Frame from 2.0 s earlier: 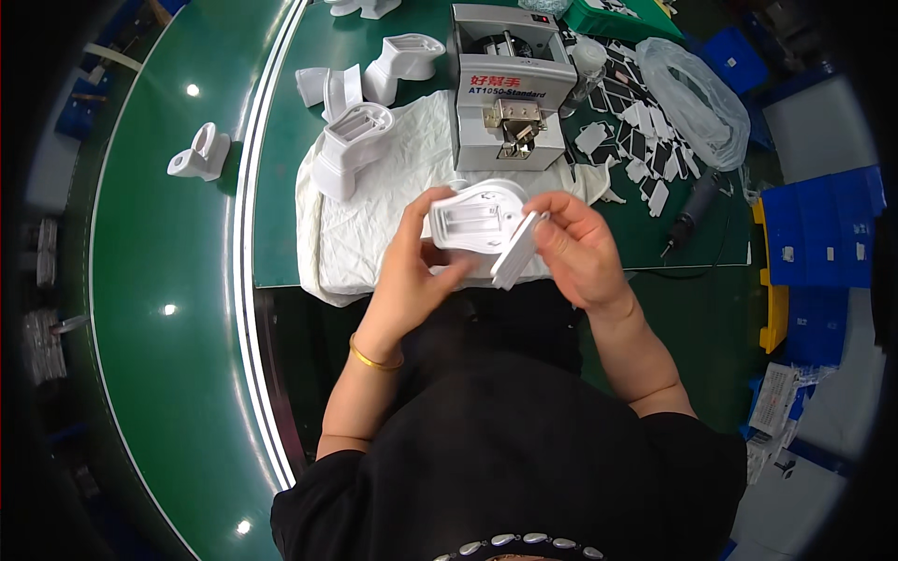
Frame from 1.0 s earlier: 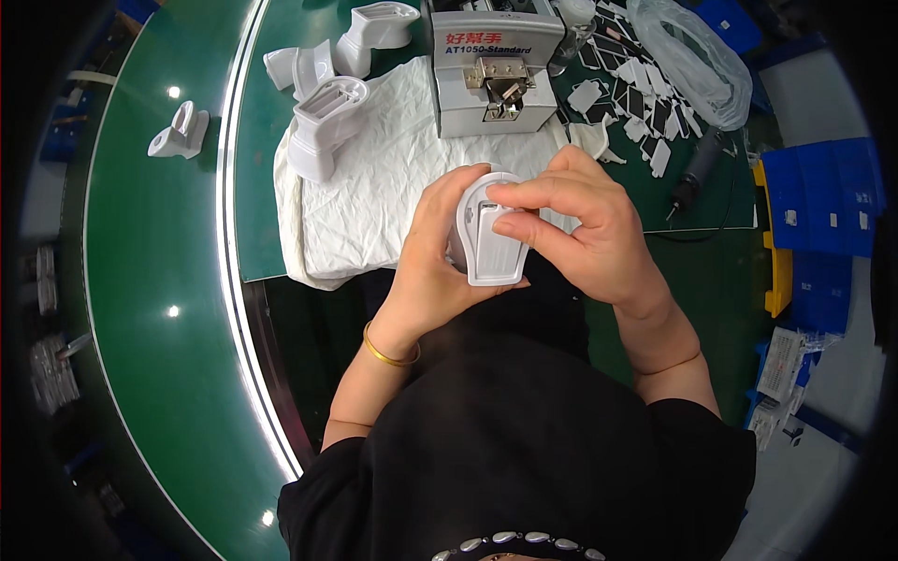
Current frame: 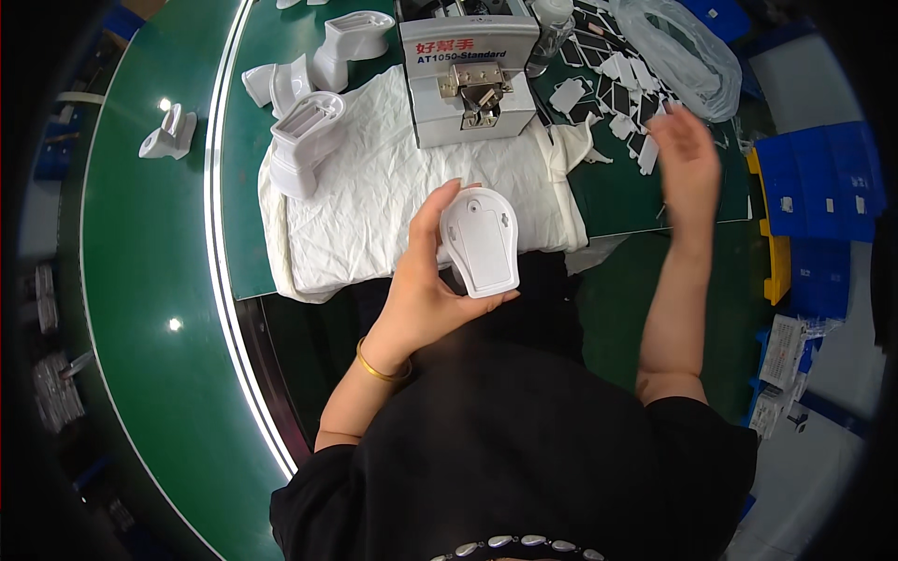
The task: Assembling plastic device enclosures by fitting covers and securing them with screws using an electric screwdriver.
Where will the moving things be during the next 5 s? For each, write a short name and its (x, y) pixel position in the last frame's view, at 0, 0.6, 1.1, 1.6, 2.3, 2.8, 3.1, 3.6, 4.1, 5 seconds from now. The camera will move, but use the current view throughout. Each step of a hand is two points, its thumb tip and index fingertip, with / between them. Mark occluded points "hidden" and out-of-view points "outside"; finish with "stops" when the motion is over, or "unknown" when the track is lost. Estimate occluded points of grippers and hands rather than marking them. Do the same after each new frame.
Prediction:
white toilet-shaped plastic housing: (480, 241) (488, 241) (490, 242) (491, 242) (492, 244) (495, 245) (494, 243) (486, 241) (474, 238) (460, 242)
dark electric screwdriver: hidden (705, 154) outside outside (607, 157) (603, 170) (609, 161) (718, 131) (698, 156) (698, 156)
white battery cover: (484, 250) (490, 252) (493, 254) (494, 254) (497, 257) (500, 259) (499, 258) (491, 255) (476, 249) (464, 254)
left hand: (514, 302)/(456, 183) (493, 282)/(500, 220) (499, 286)/(502, 224) (498, 284)/(503, 223) (500, 285)/(509, 231) (500, 284)/(509, 232) (499, 286)/(507, 233) (497, 283)/(503, 227) (486, 287)/(486, 223) (475, 289)/(469, 230)
right hand: (653, 126)/(668, 104) (724, 150)/(716, 110) (489, 16)/outside outside (521, 173)/(536, 79) (503, 193)/(511, 114) (488, 190)/(502, 104) (700, 104)/(715, 103) (679, 103)/(711, 100) (551, 92)/(565, 75)

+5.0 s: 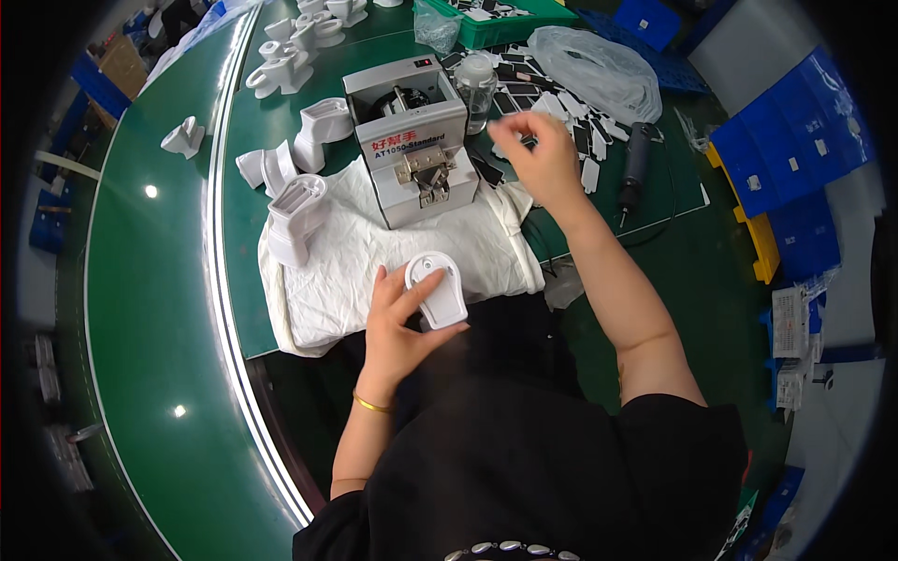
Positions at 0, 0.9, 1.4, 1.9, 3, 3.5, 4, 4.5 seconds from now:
white toilet-shaped plastic housing: (436, 289) (451, 281) (438, 279) (431, 273) (433, 267) (440, 271) (437, 266) (437, 262)
small white wiping rag: hidden (482, 71) (483, 65) (476, 307) (488, 293) (445, 247) (459, 242) (510, 176)
white battery cover: (442, 299) (464, 291) (463, 285) (459, 283) (459, 283) (461, 288) (461, 285) (460, 279)
left hand: (458, 329)/(442, 276) (479, 312)/(461, 266) (480, 313)/(435, 250) (479, 309)/(397, 243) (480, 307)/(404, 238) (479, 314)/(402, 240) (480, 310)/(405, 238) (482, 310)/(406, 234)
right hand: (488, 144)/(497, 126) (487, 58)/(491, 53) (498, 59)/(485, 52) (497, 319)/(467, 310) (507, 297)/(478, 292) (473, 249)/(440, 245) (482, 253)/(448, 244) (515, 204)/(491, 190)

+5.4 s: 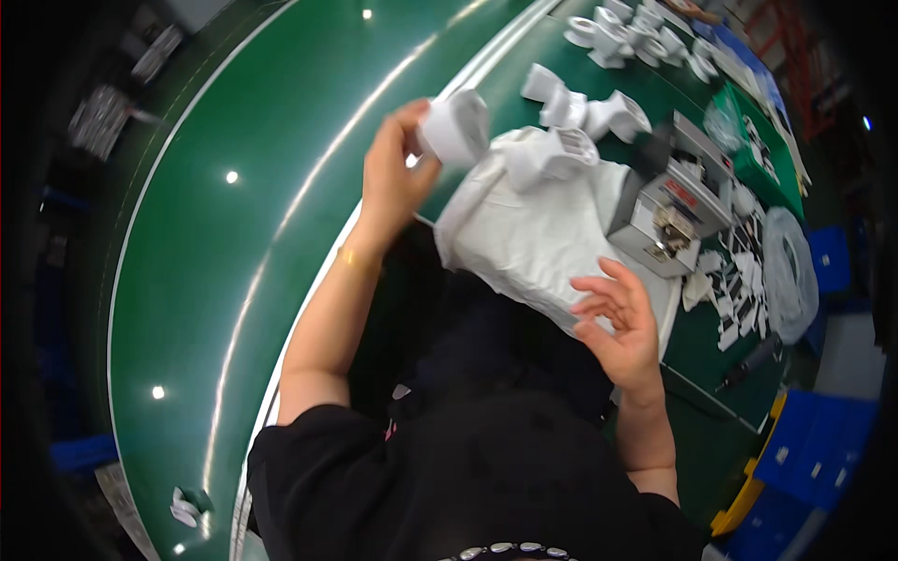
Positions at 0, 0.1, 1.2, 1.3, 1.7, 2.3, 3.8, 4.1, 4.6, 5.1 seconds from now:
white toilet-shaped plastic housing: (453, 129) (399, 92) (549, 76) stops
white toilet-shaped plastic housing: (550, 157) (550, 157) (566, 183) (566, 189) (612, 296) (609, 315) stops
dark electric screwdriver: (752, 360) (752, 360) (752, 360) (752, 360) (752, 360) (752, 360) (755, 361) (770, 360) (746, 214) (754, 203)
white battery cover: hidden hidden (708, 276) (707, 275) (710, 253) (617, 323) (606, 326) (600, 325) (600, 325) (607, 327)
left hand: (438, 156)/(427, 118) (412, 120)/(390, 96) (569, 206)/(564, 138) (566, 214)/(566, 139) (599, 343)/(609, 237) (596, 350)/(616, 262) (598, 353)/(630, 291) (589, 352)/(628, 310) (589, 349)/(629, 310) (599, 349)/(632, 308)
right hand: (574, 329)/(597, 263) (577, 325)/(597, 267) (710, 283)/(719, 275) (704, 280)/(714, 270) (696, 254)/(720, 253) (626, 319)/(631, 299) (753, 348)/(766, 362) (773, 360)/(780, 342) (745, 230)/(785, 185) (744, 183)/(766, 170)

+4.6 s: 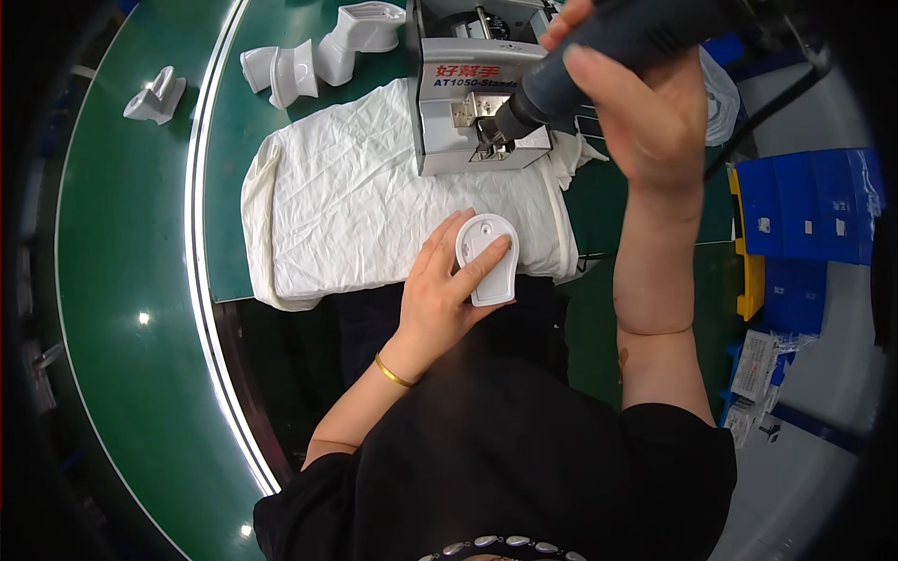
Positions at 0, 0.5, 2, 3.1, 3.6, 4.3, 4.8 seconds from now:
white toilet-shaped plastic housing: (487, 258) (492, 255) (494, 254) (460, 245) (112, 169) (214, 52) (214, 52)
white toilet-shaped plastic housing: (279, 72) (279, 72) (279, 72) (279, 72) (279, 72) (289, 69) (427, 221)
dark electric screwdriver: (603, 56) (596, 8) (687, 132) (675, 179) (681, 185) stops
white battery cover: (491, 272) (499, 270) (503, 267) (467, 219) hidden hidden hidden
left hand: (498, 298)/(510, 240) (508, 294)/(513, 237) (502, 292)/(518, 235) (452, 287)/(488, 251) (176, 152)/(146, 155) (292, 96)/(297, 45) (426, 273)/(413, 174)
right hand: (611, 74)/outside (568, 3)/outside (686, 128)/(679, 83) (665, 152)/(666, 154) (682, 160)/(700, 163) (612, 134)/(621, 115) (474, 253)/(476, 141)

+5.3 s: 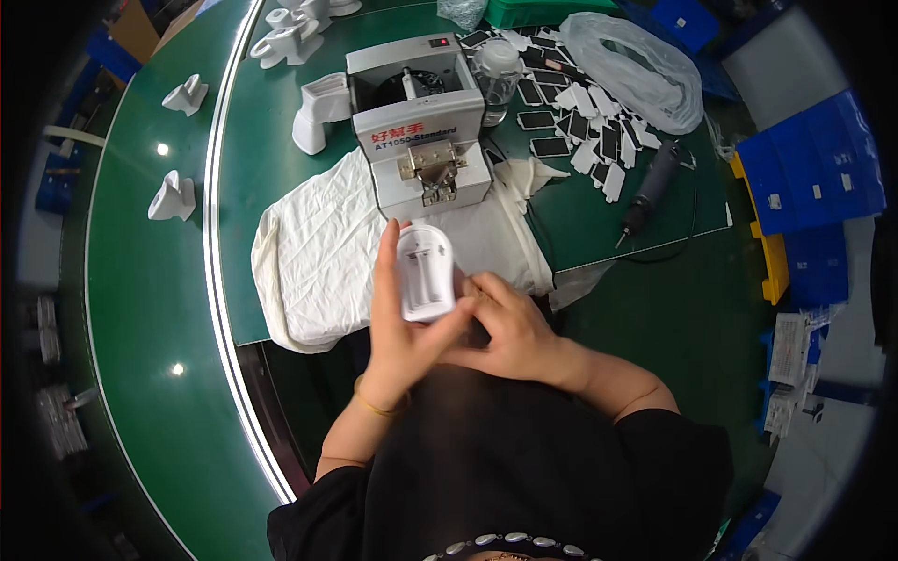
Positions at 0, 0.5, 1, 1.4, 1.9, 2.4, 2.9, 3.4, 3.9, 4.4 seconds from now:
white toilet-shaped plastic housing: (427, 273) (464, 297) (451, 302) (451, 301) (451, 302) (448, 323) (447, 298) (448, 291) stops
dark electric screwdriver: (650, 189) (650, 189) (650, 189) (650, 189) (650, 189) (650, 189) (650, 189) (663, 188) (434, 110) (403, 98)
white battery cover: hidden (538, 124) (469, 295) (463, 303) (461, 310) (458, 339) (456, 302) (458, 296) stops
left hand: (468, 301)/(394, 224) (492, 335)/(439, 250) (477, 333)/(417, 251) (479, 329)/(417, 247) (476, 326)/(420, 246) (448, 331)/(398, 255) (477, 333)/(414, 253) (476, 330)/(423, 251) (476, 328)/(407, 242) (468, 328)/(450, 269)
right hand: (452, 337)/(454, 273) (552, 132)/(543, 114) (476, 285)/(464, 265) (463, 289)/(460, 274) (464, 290)/(453, 273) (466, 316)/(458, 260) (550, 207)/(557, 173) (670, 163)/(659, 149) (449, 81)/(472, 16) (398, 80)/(431, 11)

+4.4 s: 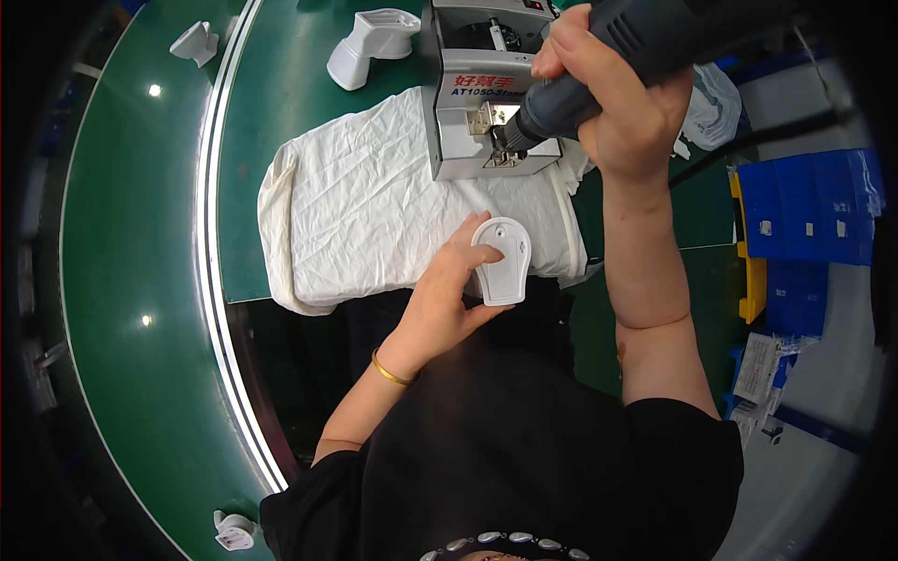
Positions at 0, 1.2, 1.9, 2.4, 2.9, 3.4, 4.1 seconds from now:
white toilet-shaped plastic housing: (501, 259) (510, 257) (503, 255) (471, 248) (75, 249) (165, 117) (165, 117)
white toilet-shaped plastic housing: (234, 530) (234, 530) (234, 530) (234, 530) (234, 530) (234, 530) (658, 295)
dark electric screwdriver: (631, 56) (666, 220) (713, 171) (672, 186) (674, 186) (677, 188) (685, 194)
white battery cover: (502, 266) (508, 275) (505, 265) (473, 247) hidden hidden hidden
left hand: (500, 303)/(501, 239) (499, 306)/(523, 256) (512, 305)/(497, 215) (438, 278)/(464, 259) (178, 166)/(159, 180) (179, 442)/(167, 443) (532, 320)/(498, 210)
right hand: (567, 30)/outside (551, 210)/(579, 149) (721, 132)/(721, 134) (669, 161)/(677, 161) (687, 166)/(702, 170) (658, 141)/(670, 126) (557, 263)/(556, 196)

